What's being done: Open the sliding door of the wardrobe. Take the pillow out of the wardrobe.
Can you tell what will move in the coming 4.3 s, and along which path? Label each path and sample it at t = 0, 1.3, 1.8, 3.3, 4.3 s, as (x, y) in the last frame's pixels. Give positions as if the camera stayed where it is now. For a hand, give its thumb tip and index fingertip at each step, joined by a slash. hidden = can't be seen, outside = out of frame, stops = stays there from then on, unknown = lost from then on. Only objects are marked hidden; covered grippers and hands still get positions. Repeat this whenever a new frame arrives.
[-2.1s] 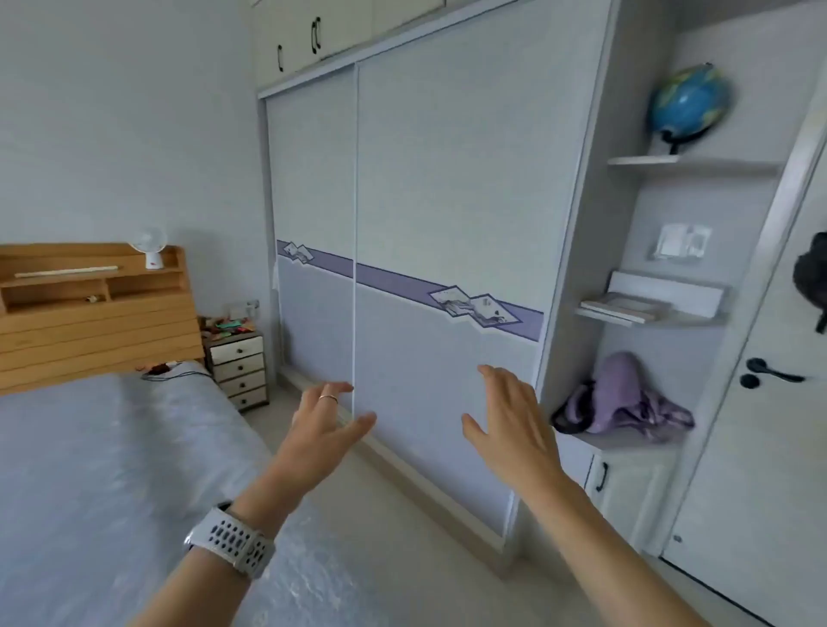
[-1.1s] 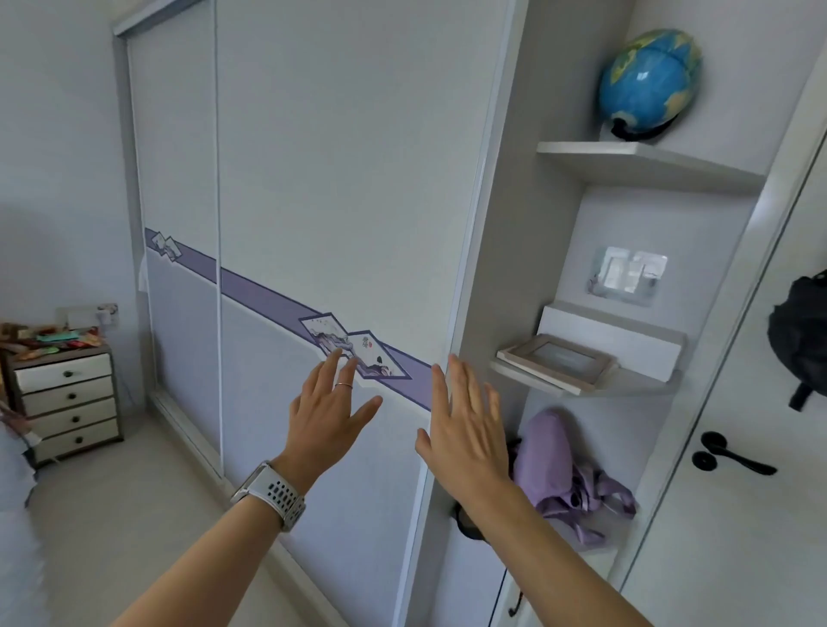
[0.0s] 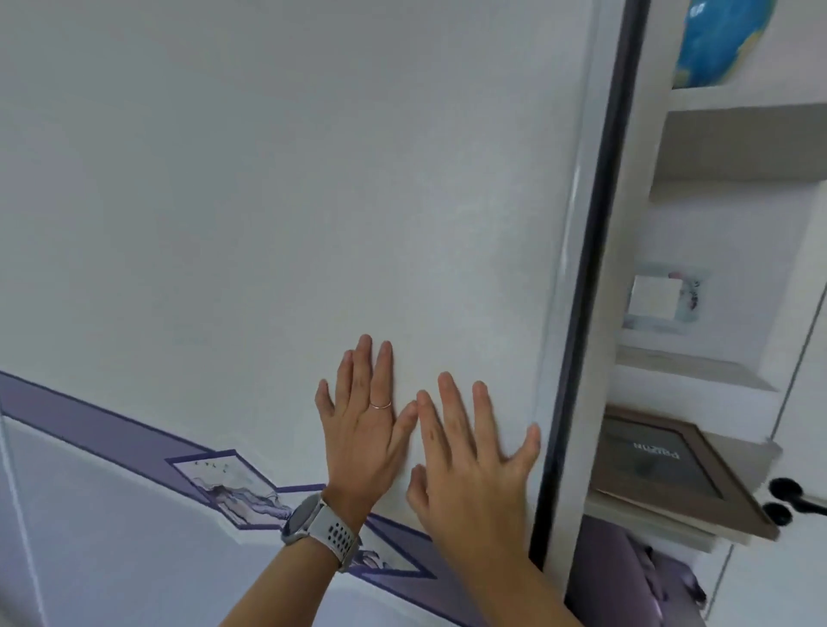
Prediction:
white sliding wardrobe door with purple stripe: (284, 284) (113, 315) (81, 299) (132, 358) (132, 358)
colorful patterned pillow: hidden (396, 509) (396, 509) (382, 526) (384, 503)
left hand: (409, 391)/(379, 338) (237, 341)/(201, 274) (178, 326)/(152, 267) (355, 403)/(347, 406) (318, 440)/(319, 422)
right hand: (424, 469)/(434, 393) (222, 414)/(227, 377) (174, 394)/(178, 364) (408, 450)/(424, 466) (383, 456)/(429, 434)

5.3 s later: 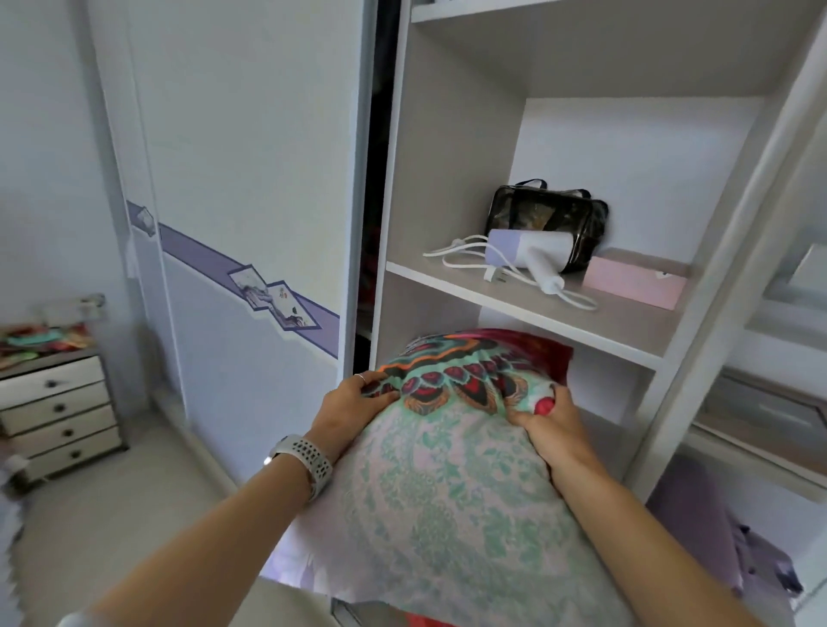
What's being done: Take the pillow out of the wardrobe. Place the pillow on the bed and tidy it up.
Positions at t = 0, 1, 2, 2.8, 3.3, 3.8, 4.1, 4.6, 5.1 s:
colorful patterned pillow: (452, 452) outside outside outside outside outside outside outside outside
left hand: (397, 391)/(385, 375) (285, 570)/(235, 529) outside outside outside outside outside outside outside
right hand: (503, 419)/(532, 392) (487, 525)/(501, 450) (53, 353)/(83, 339) outside outside outside outside outside outside

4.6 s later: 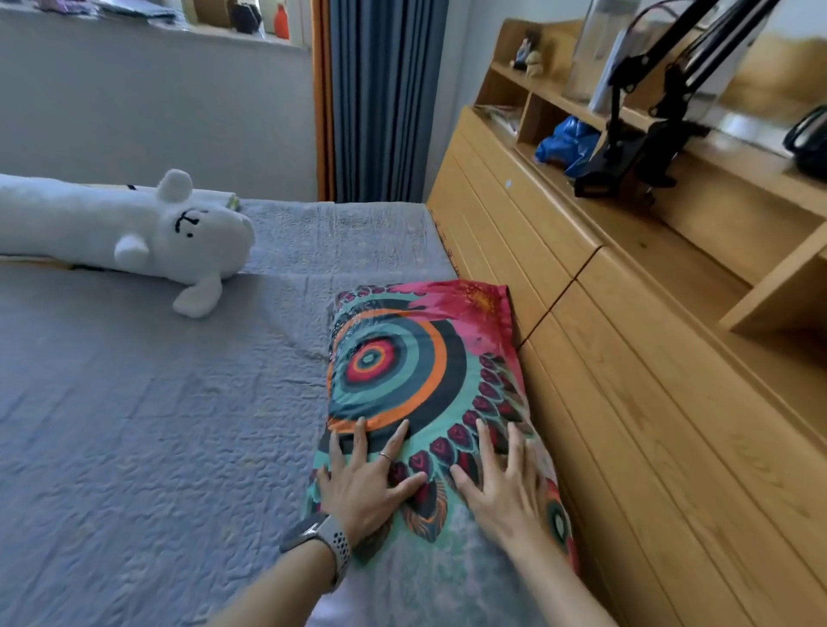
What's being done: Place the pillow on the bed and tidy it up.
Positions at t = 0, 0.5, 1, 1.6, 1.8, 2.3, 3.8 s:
colorful patterned pillow: (429, 446) (426, 440) (425, 452) (426, 475) (424, 485) (445, 436) (460, 438)
left hand: (425, 472)/(405, 416) (431, 461)/(409, 407) (431, 455)/(411, 401) (432, 489)/(418, 436) (393, 503)/(353, 446) (366, 450)/(367, 440) (448, 445)/(432, 406)
right hand: (456, 463)/(486, 416) (453, 441)/(478, 403) (433, 428)/(451, 389) (437, 461)/(464, 421) (471, 480)/(515, 448) (550, 420)/(559, 426) (490, 441)/(513, 410)

